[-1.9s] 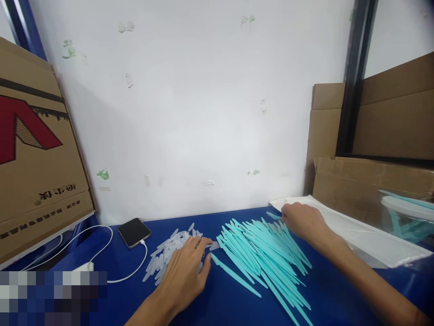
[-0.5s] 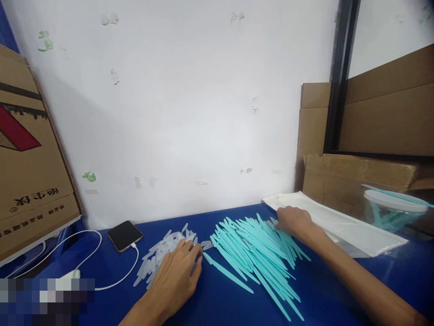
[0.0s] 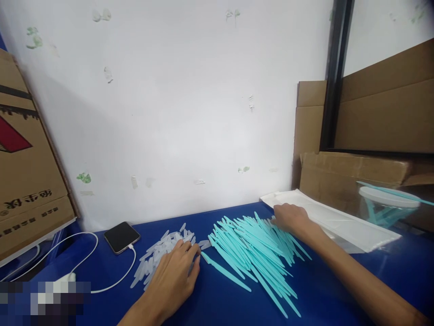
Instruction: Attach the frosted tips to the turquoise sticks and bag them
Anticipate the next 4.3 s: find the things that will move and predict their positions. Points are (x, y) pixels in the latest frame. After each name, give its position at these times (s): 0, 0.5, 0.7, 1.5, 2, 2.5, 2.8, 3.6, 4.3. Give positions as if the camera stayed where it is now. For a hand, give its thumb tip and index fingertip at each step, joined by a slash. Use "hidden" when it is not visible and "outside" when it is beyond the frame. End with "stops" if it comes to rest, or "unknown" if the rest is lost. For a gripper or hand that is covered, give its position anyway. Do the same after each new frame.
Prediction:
turquoise stick: hidden hidden hidden (267, 232) (266, 229) (249, 203) (244, 207) (227, 224) (224, 229)
frosted tip: hidden hidden hidden hidden hidden hidden hidden (190, 245) (185, 237)
left hand: (197, 256)/(201, 260) (199, 255)/(203, 261) (198, 255)/(201, 261) (198, 256)/(202, 262) (188, 251)/(190, 251) (191, 263)/(191, 265) (192, 257)/(194, 265) (194, 246)/(202, 244) (186, 228)/(182, 234)
right hand: (275, 220)/(277, 216) (273, 222)/(277, 218) (278, 218)/(277, 216) (266, 228)/(269, 226) (268, 227)/(271, 231) (246, 201)/(244, 199) (243, 209)/(237, 203) (232, 228)/(223, 220) (230, 233)/(223, 226)

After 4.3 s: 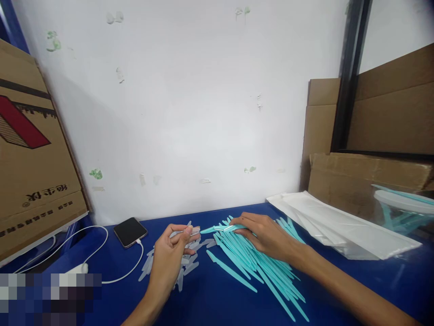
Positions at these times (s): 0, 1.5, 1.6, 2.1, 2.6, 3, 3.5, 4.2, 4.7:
turquoise stick: (231, 228) (221, 237) (221, 238) (261, 207) (296, 221) (299, 216) (263, 212) (233, 239) (234, 246)
frosted tip: (192, 234) (199, 239) (199, 240) (237, 206) (269, 218) (276, 213) (240, 208) (209, 245) (211, 251)
left hand: (194, 225)/(189, 231) (207, 235)/(198, 242) (206, 235)/(198, 242) (202, 242)/(206, 238) (198, 249)/(205, 250) (193, 262)/(195, 257) (192, 257)/(196, 260) (203, 250)/(213, 246) (209, 256)/(222, 245)
right hand: (237, 232)/(229, 225) (233, 240)/(223, 235) (232, 242)/(222, 235) (261, 210)/(255, 207) (289, 219)/(288, 221) (289, 212)/(288, 215) (255, 212)/(253, 212) (231, 242)/(227, 243) (229, 251)/(222, 248)

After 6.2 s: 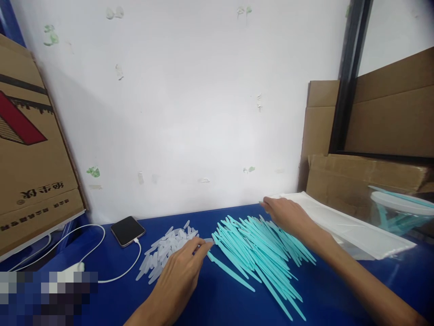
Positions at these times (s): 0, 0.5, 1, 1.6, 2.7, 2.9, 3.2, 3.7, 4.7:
turquoise stick: (282, 215) (234, 247) (233, 246) (232, 248) hidden hidden hidden hidden hidden
frosted tip: (262, 205) (211, 249) (212, 251) (211, 255) hidden hidden hidden hidden hidden
left hand: (196, 255)/(214, 244) (205, 251)/(218, 242) (210, 255)/(221, 244) (214, 256)/(215, 231) (190, 253)/(192, 241) (190, 252)/(190, 242) (190, 254)/(188, 246) (188, 253)/(187, 245) (197, 247)/(203, 245)
right hand: (266, 205)/(270, 211) (231, 248)/(218, 248) (227, 252)/(220, 245) (225, 254)/(214, 244) (273, 224)/(270, 226) (269, 224)/(272, 226) (264, 227)/(272, 229) (268, 230)/(269, 231) (269, 220)/(270, 228)

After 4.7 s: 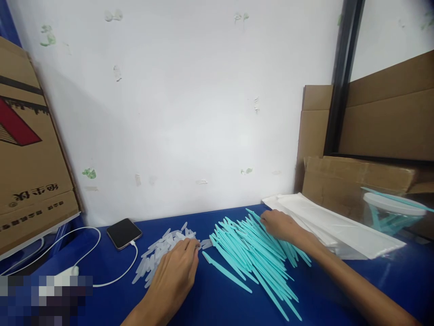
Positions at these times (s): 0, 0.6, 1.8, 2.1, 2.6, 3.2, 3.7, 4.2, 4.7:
turquoise stick: (266, 225) (244, 221) (229, 243) (229, 251) (276, 214) hidden hidden hidden hidden
frosted tip: (197, 245) (200, 246) (204, 252) (205, 257) (257, 206) hidden hidden hidden hidden
turquoise stick: hidden hidden hidden hidden hidden hidden (276, 232) (262, 209) (238, 223)
frosted tip: hidden hidden hidden hidden hidden hidden (187, 243) (192, 242) (199, 238)
left hand: (194, 250)/(201, 247) (200, 249)/(203, 248) (204, 253)/(206, 250) (207, 260)/(210, 252) (194, 254)/(195, 250) (188, 255)/(192, 253) (188, 252)/(190, 250) (186, 253)/(192, 258) (197, 243)/(201, 236)
right hand: (266, 221)/(267, 229) (240, 218)/(238, 224) (231, 241)/(242, 253) (225, 251)/(235, 262) (268, 210)/(272, 216) (269, 227)/(272, 228) (269, 227)/(270, 229) (260, 205)/(260, 205) (235, 224)/(227, 220)

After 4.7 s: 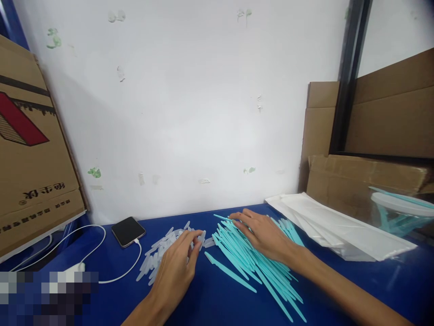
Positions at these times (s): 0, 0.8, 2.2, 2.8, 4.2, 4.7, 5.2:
turquoise stick: (241, 223) (227, 245) hidden hidden hidden hidden hidden
turquoise stick: hidden hidden (278, 234) (274, 231) (235, 238) (292, 230) hidden
frosted tip: hidden hidden (195, 243) (194, 245) (211, 239) (276, 217) hidden
left hand: (200, 242)/(204, 235) (211, 242)/(205, 244) (192, 248)/(200, 252) (188, 248)/(197, 244) (207, 246)/(211, 232) (209, 264)/(216, 241) (191, 250)/(205, 245)
right hand: (238, 223)/(230, 220) (230, 246)/(221, 244) (270, 230)/(273, 233) (269, 223)/(269, 226) (233, 236)/(230, 235) (282, 222)/(283, 221) (270, 227)/(271, 232)

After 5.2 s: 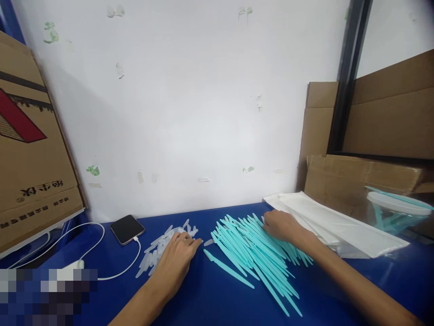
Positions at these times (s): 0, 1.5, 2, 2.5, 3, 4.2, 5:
turquoise stick: (277, 231) (226, 234) (292, 229) hidden hidden hidden hidden
frosted tip: (190, 241) (203, 235) (276, 217) hidden hidden hidden hidden
turquoise stick: hidden hidden hidden (278, 234) (277, 232) (231, 234) (228, 237)
frosted tip: hidden hidden hidden hidden (188, 237) (199, 231) (199, 232)
left hand: (190, 247)/(204, 243) (207, 239)/(207, 234) (191, 243)/(193, 236) (194, 245)/(196, 243) (194, 245)/(196, 250) (201, 228)/(195, 229) (201, 229)/(194, 233)
right hand: (268, 225)/(269, 230) (231, 231)/(229, 233) (283, 218)/(284, 218) (267, 230)/(271, 229) (268, 232)/(272, 234) (233, 235)/(231, 238) (234, 239)/(229, 241)

